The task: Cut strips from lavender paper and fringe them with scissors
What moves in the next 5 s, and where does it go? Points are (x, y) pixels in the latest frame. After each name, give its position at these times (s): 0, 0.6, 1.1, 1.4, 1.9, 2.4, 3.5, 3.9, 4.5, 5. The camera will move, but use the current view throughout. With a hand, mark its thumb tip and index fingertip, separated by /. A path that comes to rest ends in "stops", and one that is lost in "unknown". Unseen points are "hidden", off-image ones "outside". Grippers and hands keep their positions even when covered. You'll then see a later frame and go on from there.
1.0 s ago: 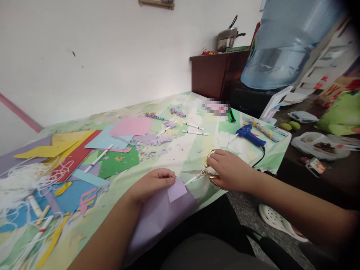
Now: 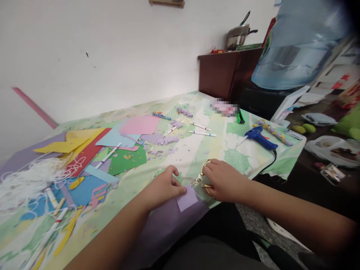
gold-handled scissors: (200, 180) (200, 182) (202, 180) (204, 174) (208, 163) (207, 159) (219, 171) (207, 170) (197, 164) (195, 161)
large lavender paper sheet: (170, 221) (177, 219) (181, 217) (183, 212) (188, 216) (222, 204) (158, 218) (165, 221) (157, 208) (157, 208)
small lavender paper square: (187, 199) (191, 200) (190, 196) (181, 173) stops
left hand: (186, 191)/(179, 177) (192, 192)/(186, 177) (194, 187)/(188, 169) (179, 173)/(175, 162) (185, 184)/(174, 172) (197, 203)/(205, 189) (151, 184)/(147, 189) (166, 175)/(162, 169) (198, 191)/(190, 172) (211, 193)/(199, 170)
right hand: (207, 187)/(207, 178) (208, 186)/(208, 178) (209, 184)/(210, 176) (211, 178)/(212, 173) (213, 168)/(217, 165) (209, 164)/(213, 163) (223, 180)/(226, 171) (212, 176)/(216, 172) (202, 172)/(205, 163) (200, 169)/(204, 162)

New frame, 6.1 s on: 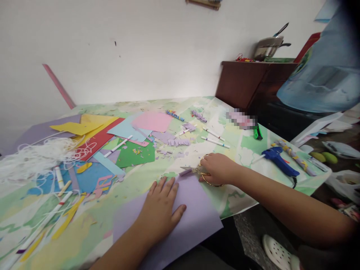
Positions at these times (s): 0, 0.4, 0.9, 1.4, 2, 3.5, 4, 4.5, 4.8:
gold-handled scissors: (198, 171) (198, 172) (197, 172) (199, 172) (202, 170) (198, 125) (215, 118) (222, 147) (214, 172)
small lavender paper square: (186, 174) (188, 174) (189, 177) (191, 176) (192, 174) (191, 128) stops
left hand: (184, 206)/(179, 185) (192, 201)/(185, 177) (208, 211)/(199, 184) (206, 210)/(198, 186) (203, 208)/(198, 187) unknown
right hand: (201, 180)/(206, 170) (202, 181)/(206, 170) (200, 181)/(205, 169) (201, 180)/(208, 171) (204, 177)/(208, 169) (196, 133)/(197, 132) (212, 125)/(214, 124) (215, 153)/(222, 159) (207, 180)/(215, 178)

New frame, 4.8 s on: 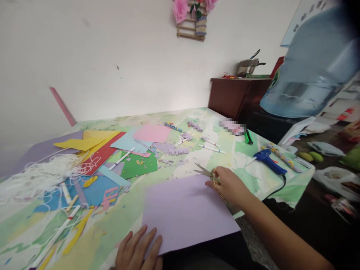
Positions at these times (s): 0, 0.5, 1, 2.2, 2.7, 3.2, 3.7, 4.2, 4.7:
gold-handled scissors: (213, 175) (205, 168) (200, 198) (222, 184) (231, 170) (235, 160) (205, 194) outside outside
large lavender paper sheet: (187, 210) (187, 210) (170, 221) (165, 186) (202, 157) (157, 203) (146, 217) (143, 220) (192, 227)
left hand: (152, 248)/(161, 240) (140, 262)/(150, 249) (152, 265)/outside (140, 181)/(137, 168) (186, 189)/(193, 191) (151, 164)/(152, 158) (150, 185)/(152, 178) (169, 248)/(168, 220) (217, 256)/(215, 227)
right hand: (207, 183)/(215, 181) (205, 175)/(211, 173) (204, 203)/(206, 205) (207, 188)/(209, 183) (221, 167)/(215, 161) (231, 166)/(222, 174) (198, 209)/(204, 203) outside outside

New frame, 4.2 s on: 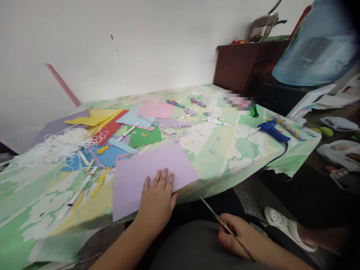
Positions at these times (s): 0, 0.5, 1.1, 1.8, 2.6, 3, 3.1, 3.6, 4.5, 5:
gold-handled scissors: (223, 224) (242, 226) (226, 222) (225, 221) (221, 219) (221, 219) (221, 218) (220, 216) (221, 205) (213, 197)
large lavender paper sheet: (152, 176) (194, 182) (196, 178) (196, 178) (196, 178) (196, 178) (196, 178) (196, 178) (196, 178) (180, 165)
left hand: (175, 195)/(173, 177) (216, 200)/(215, 181) (191, 208)/(198, 192) (198, 209)/(202, 193) (195, 211)/(200, 195) (197, 209)/(199, 192) (198, 209)/(199, 191) (195, 204)/(199, 189) unknown
right hand: (218, 235)/(225, 236) (236, 232)/(236, 243) (219, 226)/(221, 235) (219, 227)/(221, 237) (216, 225)/(220, 236) (216, 225)/(221, 236) (215, 225)/(221, 234) (212, 222)/(220, 229) (221, 217)/(224, 217) (220, 198)/(218, 215)

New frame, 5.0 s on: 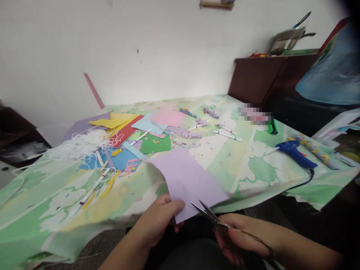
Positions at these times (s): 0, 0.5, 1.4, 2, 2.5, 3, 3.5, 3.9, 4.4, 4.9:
gold-handled scissors: (219, 224) (200, 181) (219, 187) (208, 187) (204, 193) (203, 194) (202, 195) (203, 197) (204, 194) (201, 183)
large lavender paper sheet: (187, 180) (190, 151) (193, 123) (202, 152) (200, 156) (199, 158) (198, 158) stops
left hand: (184, 202)/(185, 206) (180, 159)/(179, 159) (187, 153)/(188, 156) (191, 168)/(191, 172) (192, 168)/(193, 169) (194, 172)/(194, 175) (194, 173)/(194, 179) (194, 174)/(195, 178) (194, 175)/(195, 180) (195, 179)/(197, 186)
right hand: (227, 229)/(223, 246) (202, 184)/(198, 202) (216, 186)/(213, 201) (205, 186)/(204, 205) (200, 192)/(199, 206) (197, 197)/(197, 207) (197, 195)/(198, 212) (195, 199)/(198, 210) (200, 193)/(200, 211) (199, 180)/(194, 200)

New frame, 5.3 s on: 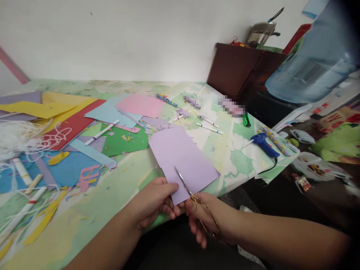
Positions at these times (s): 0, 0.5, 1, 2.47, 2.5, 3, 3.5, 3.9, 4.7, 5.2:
gold-handled scissors: (192, 197) (192, 198) (189, 192) (190, 199) (190, 199) (212, 165) (231, 142) (186, 149) (163, 157) (168, 150)
large lavender paper sheet: (183, 162) (184, 162) (186, 166) (187, 167) (187, 165) (185, 161) (205, 150) (208, 148) stops
lavender paper strip: hidden hidden hidden hidden hidden (160, 171) (135, 181) (142, 167) (148, 164) (150, 163)
left hand: (183, 188)/(185, 196) (177, 168)/(179, 176) (181, 175)/(183, 185) (179, 176)/(181, 183) (179, 176)/(181, 183) (159, 167)/(159, 167) (144, 164)/(139, 161) (147, 153)/(147, 153) (147, 150)/(149, 151) (152, 153)/(150, 150)
right hand: (185, 199)/(178, 214) (182, 205)/(187, 218) (189, 186)/(187, 215) (183, 200)/(184, 221) (183, 200)/(185, 222) (203, 178)/(213, 179) (225, 151)/(235, 144) (183, 155)/(189, 155) (160, 169)/(169, 162) (160, 160)/(165, 158)

